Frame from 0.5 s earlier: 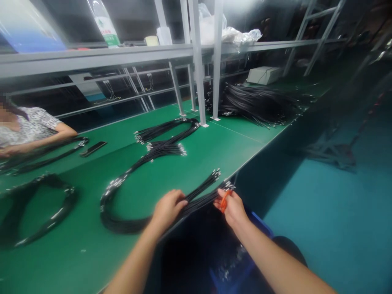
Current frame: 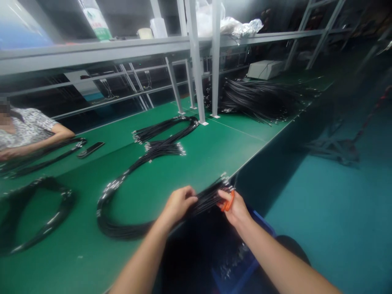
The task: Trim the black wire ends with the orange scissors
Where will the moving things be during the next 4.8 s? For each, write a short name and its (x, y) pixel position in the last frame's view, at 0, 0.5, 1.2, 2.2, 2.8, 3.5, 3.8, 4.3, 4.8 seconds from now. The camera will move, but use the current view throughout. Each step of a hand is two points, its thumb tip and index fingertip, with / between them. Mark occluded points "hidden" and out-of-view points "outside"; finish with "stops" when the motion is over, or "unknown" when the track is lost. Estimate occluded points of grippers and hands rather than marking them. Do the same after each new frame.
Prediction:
orange-handled scissors: hidden (250, 201) (258, 239) (265, 239) (251, 227) (267, 227) (269, 229) (270, 234) (265, 232)
long bundle of black wires: (130, 231) (136, 228) (137, 230) (137, 230) (134, 232) (142, 228) stops
single black wire: hidden hidden (166, 238) (164, 235) (188, 241) (175, 243) (176, 246) (173, 256) (172, 253)
left hand: (194, 196)/(194, 198) (199, 195)/(197, 194) (219, 225)/(224, 226) (206, 225)/(210, 219) (191, 194)/(189, 193) (238, 226)/(242, 224) (241, 224)/(242, 228) (244, 230)/(243, 237) (243, 229)/(240, 233)

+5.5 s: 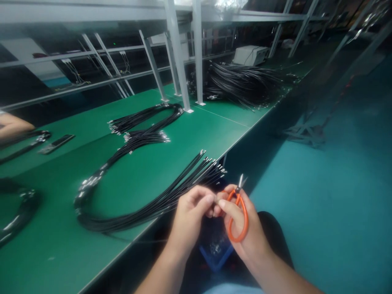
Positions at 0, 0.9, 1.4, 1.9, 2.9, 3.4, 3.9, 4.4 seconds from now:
orange-handled scissors: (237, 212) (236, 210) (237, 203) (235, 206) (227, 219) (229, 217) (232, 212) (231, 211)
single black wire: (144, 241) (140, 244) (138, 248) (137, 246) (130, 248) stops
left hand: (214, 195)/(214, 202) (209, 195)/(211, 200) (213, 206)/(209, 209) (211, 205)/(206, 208) (212, 206)/(208, 197) (207, 196)/(208, 203) (199, 195)/(202, 195) (197, 199)/(203, 194)
right hand: (221, 200)/(228, 192) (219, 199)/(225, 191) (221, 188)/(228, 183) (217, 191)/(227, 185) (207, 203)/(219, 196) (210, 200)/(221, 195) (212, 196)/(222, 190) (210, 194)/(222, 187)

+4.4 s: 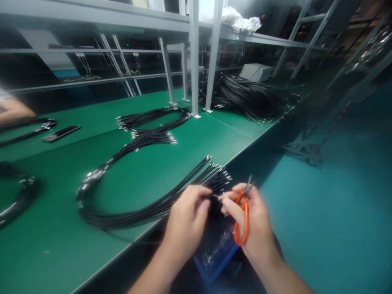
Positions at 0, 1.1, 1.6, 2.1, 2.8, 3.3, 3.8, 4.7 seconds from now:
orange-handled scissors: (243, 215) (236, 233) (231, 236) (232, 233) (232, 237) (237, 244) (231, 207) (244, 230)
single black wire: (141, 243) (139, 242) (148, 233) (150, 232) (150, 232) (151, 233) (150, 238) (143, 245)
left hand: (208, 201)/(214, 196) (210, 199)/(207, 199) (213, 202)/(213, 201) (215, 202)/(214, 203) (214, 202)/(213, 203) (213, 202)/(213, 203) (218, 208)/(219, 212) (211, 204)/(213, 208)
right hand: (222, 196)/(233, 191) (223, 221)/(226, 198) (209, 222)/(215, 221) (212, 216)/(217, 221) (210, 224)/(218, 225) (217, 226)/(225, 223) (222, 196)/(231, 188) (231, 230)/(224, 222)

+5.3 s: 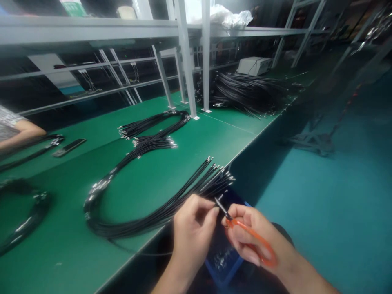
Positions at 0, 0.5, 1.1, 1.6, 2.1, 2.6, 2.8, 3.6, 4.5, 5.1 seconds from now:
orange-handled scissors: (245, 232) (261, 230) (268, 215) (269, 206) (259, 217) (255, 217) (256, 215) (251, 213) (242, 217) (239, 214)
single black wire: (146, 254) (142, 256) (150, 263) hidden hidden hidden hidden hidden hidden hidden
single black wire: hidden hidden hidden (159, 228) (168, 240) (169, 242) (168, 237) (168, 238) (151, 250) (145, 255)
left hand: (213, 209)/(215, 214) (213, 208)/(211, 211) (229, 232)/(233, 235) (202, 214)/(206, 212) (230, 213)/(235, 215) (233, 214)/(236, 219) (233, 214)/(237, 218) (232, 207)/(233, 209) (226, 203)/(227, 211) (220, 201)/(219, 202)
right hand: (227, 231)/(226, 227) (239, 226)/(241, 219) (254, 202)/(250, 196) (252, 197)/(258, 187) (244, 207)/(251, 196) (242, 203)/(250, 196) (243, 202)/(251, 194) (239, 202)/(245, 193) (231, 207)/(233, 197) (227, 204)/(231, 195)

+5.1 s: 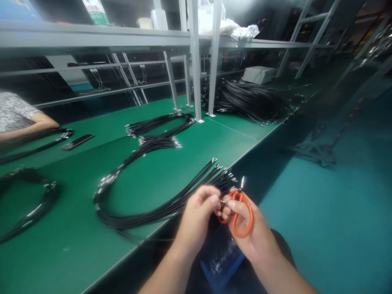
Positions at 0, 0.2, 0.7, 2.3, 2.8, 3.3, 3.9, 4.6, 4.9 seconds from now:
orange-handled scissors: (240, 211) (241, 210) (238, 208) hidden (240, 208) (242, 236) (245, 237) (242, 241) (241, 238)
single black wire: (153, 240) (152, 241) (150, 240) (143, 265) (150, 242) (157, 230) (163, 230) stops
left hand: (223, 197)/(221, 199) (220, 198)/(221, 200) (216, 205)/(221, 198) (223, 218)/(221, 216) (217, 201)/(217, 204) (218, 202)/(219, 202) (223, 205)/(223, 206) stops

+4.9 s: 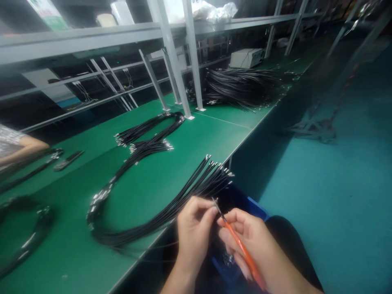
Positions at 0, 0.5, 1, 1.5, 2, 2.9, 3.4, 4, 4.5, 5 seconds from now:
orange-handled scissors: (239, 243) (241, 212) (253, 229) (249, 229) (262, 229) (270, 214) (262, 214) (252, 215) (247, 220) (247, 221)
single black wire: (153, 247) (156, 251) (152, 255) (148, 256) (152, 257) hidden hidden hidden hidden hidden
single black wire: hidden hidden hidden hidden hidden (171, 240) (169, 249) (163, 255) (152, 259) (149, 262)
left hand: (215, 208)/(215, 210) (217, 211)/(220, 212) (214, 206)/(212, 212) (216, 208)/(212, 215) (223, 216)/(222, 221) (239, 210)/(245, 212) (235, 212)/(240, 213) (228, 212)/(232, 214) (225, 203)/(226, 212) (224, 206)/(223, 213)
right hand: (215, 226)/(220, 231) (223, 199)/(232, 190) (229, 231)/(227, 213) (232, 228)/(225, 225) (239, 234)/(237, 220) (251, 201)/(258, 192) (241, 199)/(250, 189) (235, 202)/(239, 193) (228, 205)/(234, 198) (227, 207)/(231, 198)

